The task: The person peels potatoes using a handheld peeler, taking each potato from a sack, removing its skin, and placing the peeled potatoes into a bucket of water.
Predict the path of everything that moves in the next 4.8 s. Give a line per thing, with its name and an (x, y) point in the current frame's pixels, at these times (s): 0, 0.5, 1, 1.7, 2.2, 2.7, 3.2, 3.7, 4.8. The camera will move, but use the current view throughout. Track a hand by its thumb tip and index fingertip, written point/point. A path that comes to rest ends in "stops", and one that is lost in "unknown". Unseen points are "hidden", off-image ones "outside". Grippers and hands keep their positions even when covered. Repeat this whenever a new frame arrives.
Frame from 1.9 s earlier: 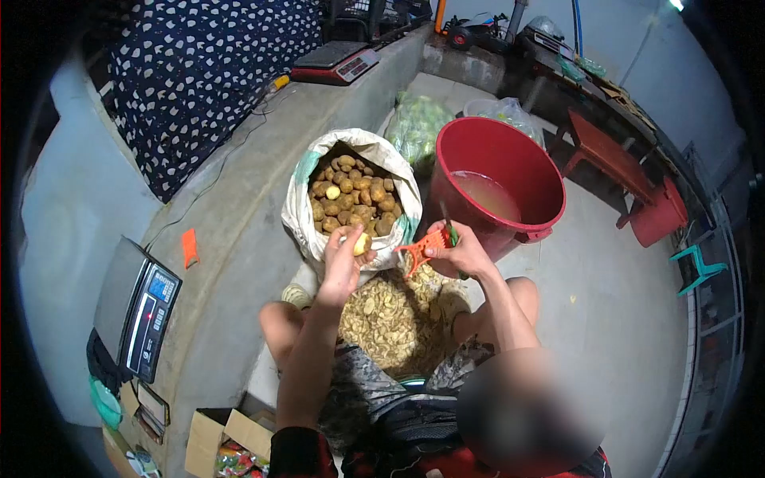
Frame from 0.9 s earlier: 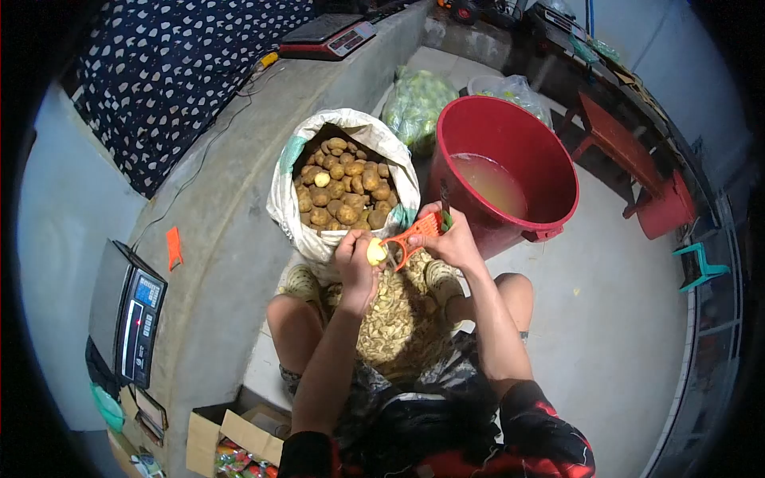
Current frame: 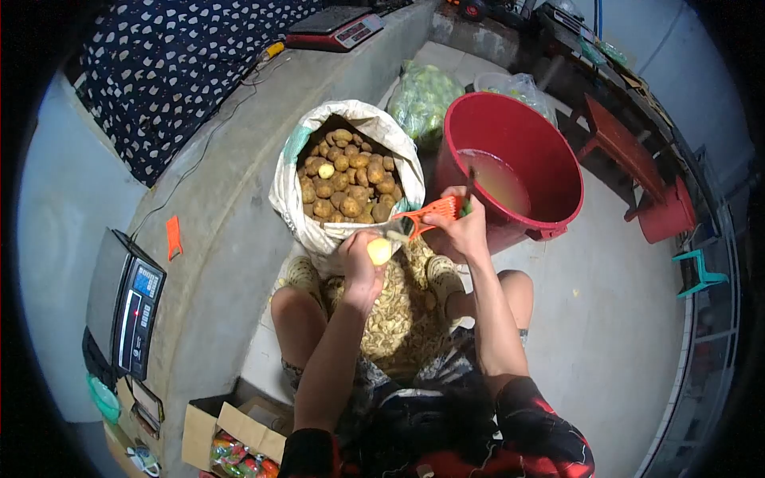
orange handheld peeler: (430, 214) (413, 236) (421, 225) (442, 223) (462, 214) (522, 233) (508, 226) (470, 225) (452, 228)
green-handled knife: (466, 203) (451, 219) (460, 214) (480, 213) (502, 209) (547, 220) (536, 212) (501, 205) (482, 211)
small potato: (379, 251) (376, 250) (376, 251) (373, 246) (389, 247) (486, 177) hidden hidden hidden
small peeled potato: (326, 171) (326, 171) (326, 171) (326, 171) (326, 171) (326, 171) (326, 171) (331, 165) (372, 174)
left hand: (371, 237)/(378, 237) (371, 235)/(378, 240) (373, 239)/(378, 243) (361, 231)/(379, 236) (381, 231)/(392, 236) (487, 189)/(489, 169) (476, 184)/(475, 169) (332, 172)/(326, 160) (360, 157)/(384, 169)
right hand: (426, 215)/(444, 199) (410, 240)/(426, 216) (419, 223)/(439, 203) (439, 222)/(456, 208) (463, 214)/(481, 199) (527, 223)/(523, 210) (512, 215)/(512, 206) (469, 220)/(478, 206) (452, 224)/(465, 213)

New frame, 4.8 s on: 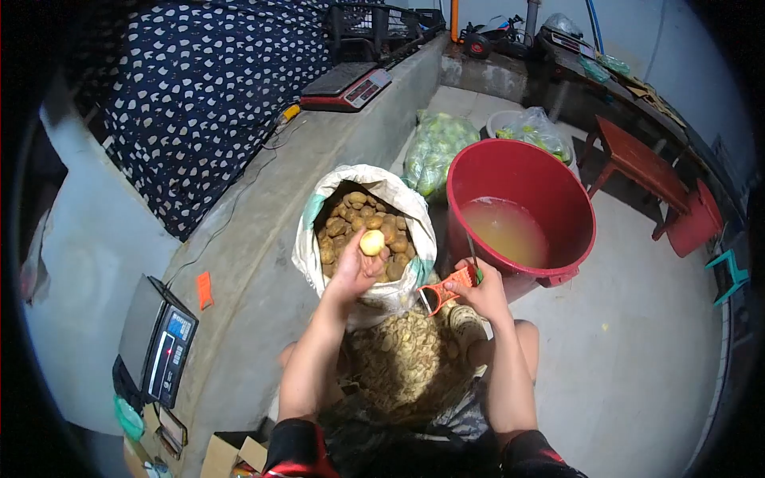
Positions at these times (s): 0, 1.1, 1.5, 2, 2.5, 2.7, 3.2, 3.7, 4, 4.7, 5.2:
orange handheld peeler: (448, 288) (480, 279) (510, 273) (531, 277) (490, 285) (480, 289) (473, 289) (444, 293) (423, 295) (416, 302) (408, 318)
green-handled knife: (477, 270) (513, 272) (540, 270) (551, 262) (517, 264) (508, 267) (503, 268) (463, 259) (441, 257) (427, 266) (414, 278)
small peeled potato: (372, 243) (416, 290) (452, 276) hidden hidden hidden hidden hidden hidden hidden hidden
round potato: hidden hidden hidden hidden hidden hidden hidden (325, 249) (389, 307) (392, 329) (393, 329)
left hand: (361, 227)/(383, 236) (420, 296)/(419, 276) (457, 285)/(456, 262) (490, 251)/(488, 231) (328, 261)/(324, 241) (321, 266)/(309, 246) (315, 263)/(312, 244) (315, 251)/(317, 241) (391, 320)/(392, 288) (395, 346)/(393, 311) (398, 344)/(390, 313)
right hand: (448, 285)/(461, 273) (481, 273)/(489, 264) (515, 263)/(518, 257) (539, 265)/(529, 250) (495, 273)/(492, 262) (481, 276)/(485, 266) (476, 274)/(484, 266) (451, 258)/(464, 267) (431, 258)/(440, 269) (423, 271)/(429, 279) (407, 278)/(422, 286)

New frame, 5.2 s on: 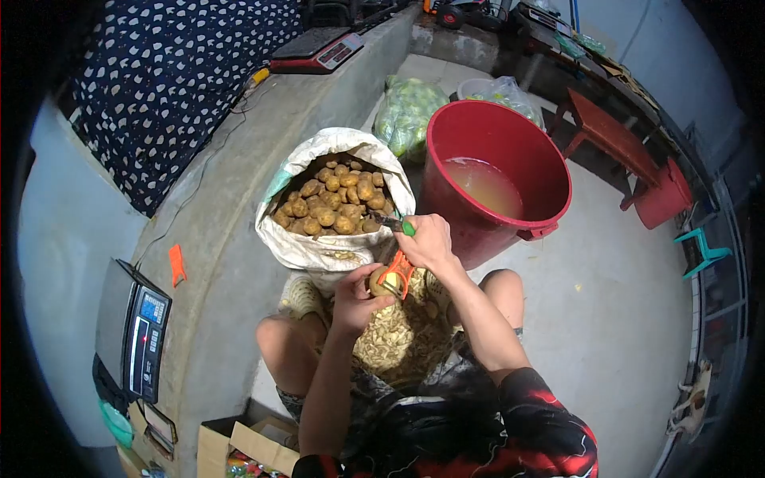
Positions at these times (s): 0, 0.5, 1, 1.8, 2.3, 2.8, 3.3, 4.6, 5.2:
orange handheld peeler: (399, 269) (410, 249) (402, 264) (406, 264) (413, 249) (405, 267) (413, 251) stops
green-handled knife: (403, 227) (418, 212) (408, 219) (412, 219) (421, 209) (410, 222) (419, 211) (421, 214) (426, 209)
right hand: (397, 227)/(411, 236) (413, 216)/(417, 224) (403, 223)/(409, 228) (407, 223)/(412, 229) (416, 214)/(421, 222) (407, 222)/(416, 228) (412, 217)/(418, 225) (414, 219)/(422, 227) (418, 216)/(427, 228)

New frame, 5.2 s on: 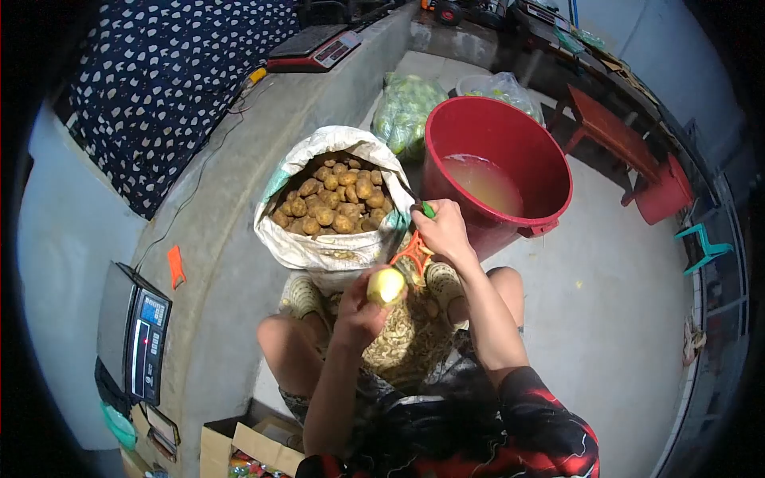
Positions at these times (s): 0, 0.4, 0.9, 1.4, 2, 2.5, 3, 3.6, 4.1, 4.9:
orange handheld peeler: (412, 251) (407, 271) (411, 249) (413, 254) (415, 269) (412, 261) (420, 246) (414, 249) (413, 248) (477, 232)
green-handled knife: (424, 208) (418, 221) (428, 207) (429, 209) (418, 218) (430, 213) (436, 204) (423, 208) (433, 206) (503, 192)
round potato: (386, 286) (386, 280) (383, 278) (378, 278) (393, 288) (386, 283) (377, 280) (383, 283) (380, 278) (420, 227)
left hand: (378, 301)/(381, 268) (383, 297)/(383, 263) (373, 293)/(380, 267) (379, 289)/(373, 259) (403, 303)/(393, 271) (381, 293)/(383, 267) (379, 291)/(376, 260) (383, 295)/(375, 268) (367, 281)/(375, 262) (409, 221)/(411, 219)
right hand: (417, 215)/(425, 226) (413, 224)/(423, 232) (420, 212)/(430, 222) (418, 214)/(429, 223) (412, 224)/(421, 228) (416, 219)/(426, 225) (428, 206)/(438, 219) (414, 212)/(421, 223) (426, 209)/(428, 217) (491, 176)/(482, 201)

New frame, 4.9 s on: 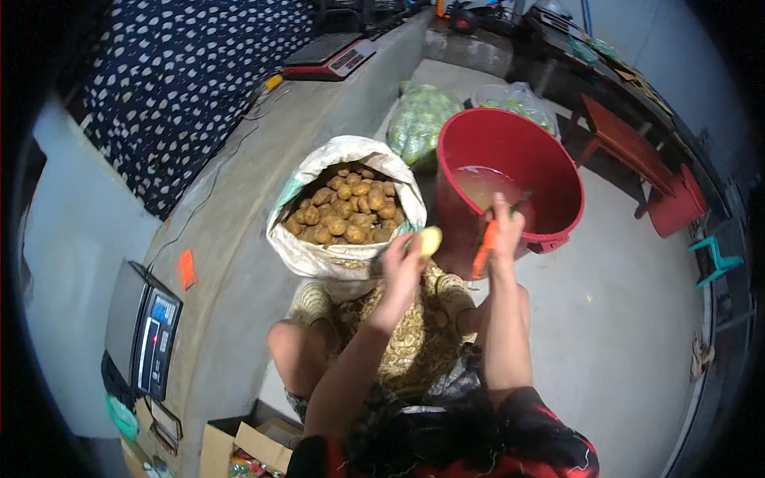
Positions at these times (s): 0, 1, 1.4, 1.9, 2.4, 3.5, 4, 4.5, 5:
orange handheld peeler: (484, 249) (505, 255) (484, 248) (466, 251) (406, 269) (403, 279) (415, 262) (408, 268) (409, 284)
green-handled knife: (512, 209) (526, 215) (506, 206) (487, 211) (421, 228) (415, 235) (429, 223) (421, 226) (421, 235)
oblong potato: hidden hidden hidden (314, 206) (387, 283) (388, 296) (388, 303) (385, 295) (382, 295)
left hand: (417, 236)/(420, 234) (300, 227)/(294, 218) (300, 229)/(296, 223) (319, 211)/(312, 197) (393, 302)/(390, 265) (389, 305)/(384, 270) (391, 323)/(388, 282) (388, 313)/(381, 277) (387, 313)/(380, 273)
right hand: (500, 193)/(491, 218) (511, 202)/(505, 219) (489, 199)/(492, 221) (473, 201)/(478, 220) (415, 233)/(417, 235) (407, 237)/(418, 249) (420, 225)/(428, 235) (411, 223)/(424, 241) (408, 229)/(423, 243)

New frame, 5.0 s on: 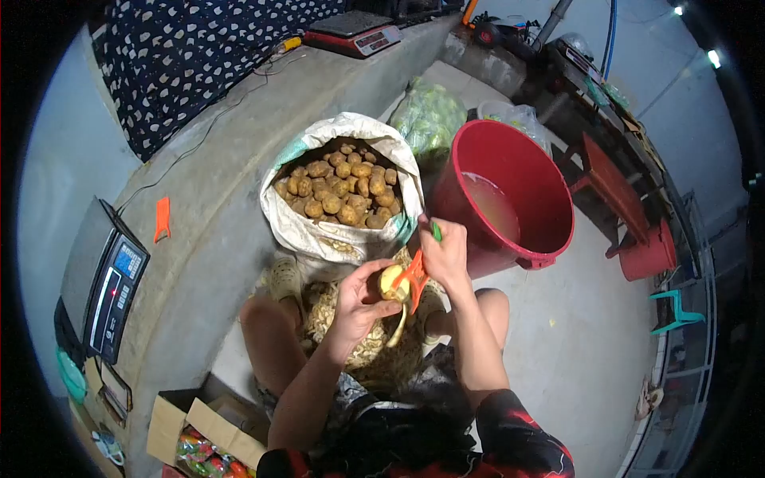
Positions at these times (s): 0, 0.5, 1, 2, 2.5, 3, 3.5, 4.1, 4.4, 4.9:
orange handheld peeler: (414, 276) (418, 272) (424, 254) (419, 278) (429, 259) (426, 278) (428, 271) (435, 254) (425, 260) (426, 262)
green-handled knife: (435, 229) (440, 225) (448, 219) (443, 229) (449, 219) (450, 227) (453, 224) (462, 218) (448, 220) (448, 221)
left hand: (397, 303)/(393, 260) (394, 303)/(392, 257) (392, 312)/(399, 268) (400, 304)/(400, 261) (392, 312)/(403, 267) (397, 309)/(399, 264) (385, 297)/(402, 261) (382, 287)/(395, 253) (398, 303)/(400, 270) (394, 294)/(404, 274)
right hand: (424, 220)/(435, 238) (426, 217)/(432, 238) (436, 215)/(441, 233) (434, 219)/(441, 236) (437, 217)/(443, 234) (438, 225)/(444, 239) (440, 221)/(446, 237) (450, 210)/(456, 233) (437, 216)/(443, 235) (438, 217)/(445, 234)

